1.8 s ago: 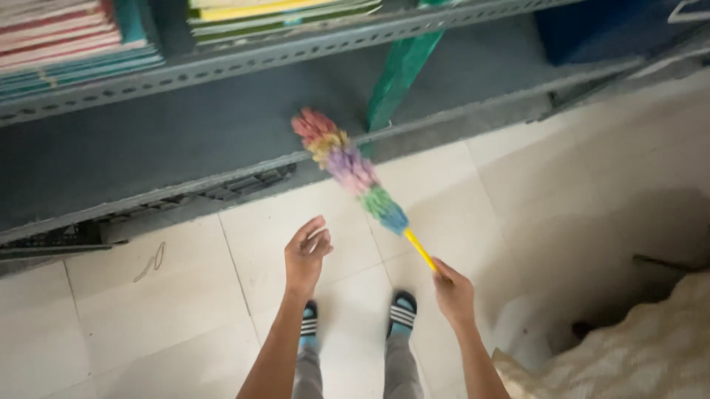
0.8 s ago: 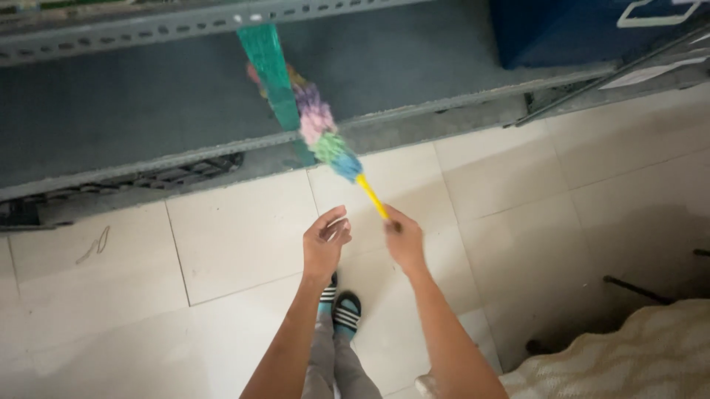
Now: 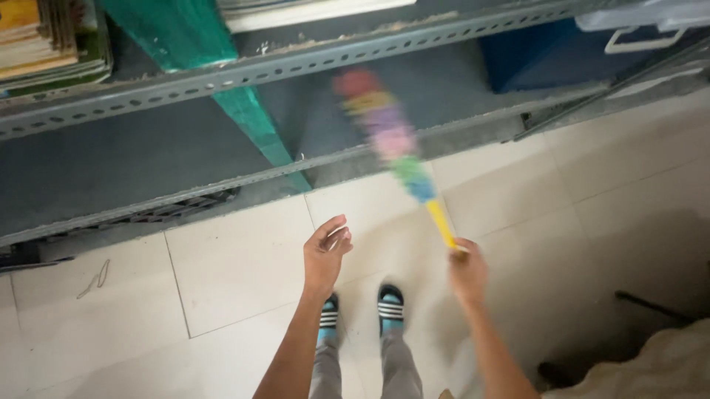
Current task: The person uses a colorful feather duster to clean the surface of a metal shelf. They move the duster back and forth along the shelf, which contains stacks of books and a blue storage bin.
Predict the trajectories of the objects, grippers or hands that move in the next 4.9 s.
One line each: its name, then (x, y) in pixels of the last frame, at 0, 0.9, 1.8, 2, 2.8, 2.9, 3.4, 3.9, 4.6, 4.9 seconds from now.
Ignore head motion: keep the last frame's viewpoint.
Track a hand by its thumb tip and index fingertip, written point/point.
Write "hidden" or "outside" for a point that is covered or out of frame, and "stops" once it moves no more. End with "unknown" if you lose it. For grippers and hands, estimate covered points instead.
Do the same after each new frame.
rainbow feather duster with yellow handle: (404, 162) (327, 114) (346, 80) (367, 110) (385, 123) (405, 136) (525, 113) (580, 159) (413, 169) (380, 173)
left hand: (348, 237)/(343, 221) (368, 204)/(359, 192) (369, 176)/(360, 161) (388, 182)/(379, 165) (417, 204)/(413, 194) (423, 203)/(418, 194) (459, 204)/(454, 195) (459, 208)/(454, 198) (400, 238)/(396, 224) (373, 262)/(368, 247)
right hand: (452, 253)/(457, 244) (399, 170)/(395, 162) (396, 152)/(394, 142) (421, 194)/(419, 183) (438, 203)/(435, 195) (463, 220)/(458, 211) (562, 226)/(561, 219) (572, 314)/(575, 298) (462, 294)/(457, 283) (436, 298)/(434, 285)

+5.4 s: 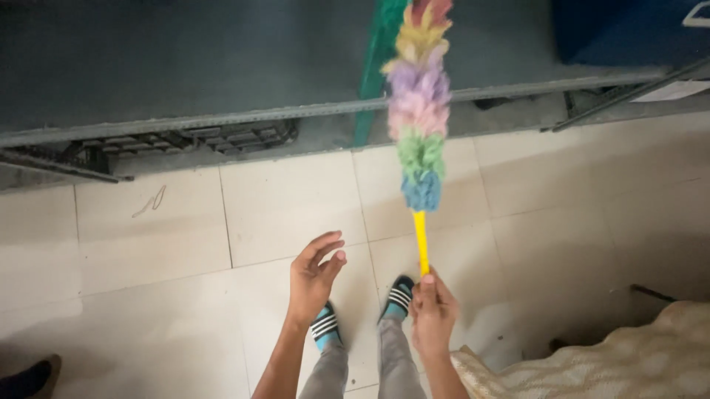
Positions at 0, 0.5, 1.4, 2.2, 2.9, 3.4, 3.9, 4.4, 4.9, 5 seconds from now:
rainbow feather duster with yellow handle: (419, 133) (372, 142) (340, 77) (329, 68) (330, 67) (252, 100) (208, 42) (231, 66) (188, 97) (232, 67)
left hand: (343, 259)/(339, 240) (322, 233)/(320, 216) (318, 207)/(316, 191) (271, 187)/(269, 171) (212, 173)/(207, 156) (193, 177)/(184, 157) (160, 182)/(149, 162) (158, 185)/(143, 164) (129, 193)/(112, 173) (125, 192)/(109, 172)
right hand: (427, 283)/(418, 270) (388, 264)/(377, 261) (381, 196)/(370, 195) (338, 154)/(336, 155) (326, 151)/(328, 144) (300, 199)/(302, 181) (244, 116)/(243, 113) (245, 156)/(249, 150) (241, 185)/(243, 177) (258, 151)/(255, 148)

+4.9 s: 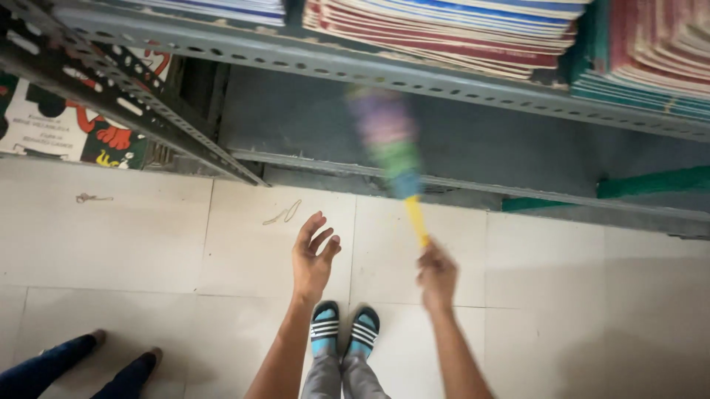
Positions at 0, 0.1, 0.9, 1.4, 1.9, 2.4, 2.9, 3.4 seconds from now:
rainbow feather duster with yellow handle: (394, 149) (449, 129) (326, 162) (332, 193) (339, 197) (511, 219) (599, 229) (662, 273)
left hand: (336, 240)/(321, 215) (334, 240)/(320, 214) (311, 239)/(301, 219) (313, 266)/(304, 247) (350, 268)/(349, 262) (454, 293)/(449, 282) (536, 303)/(528, 291) (609, 330)/(601, 317)
right hand: (428, 249)/(426, 238) (451, 216)/(445, 211) (358, 267)/(358, 255) (383, 295)/(382, 285) (388, 294)/(388, 281) (513, 329)/(512, 321) (605, 343)/(594, 331) outside

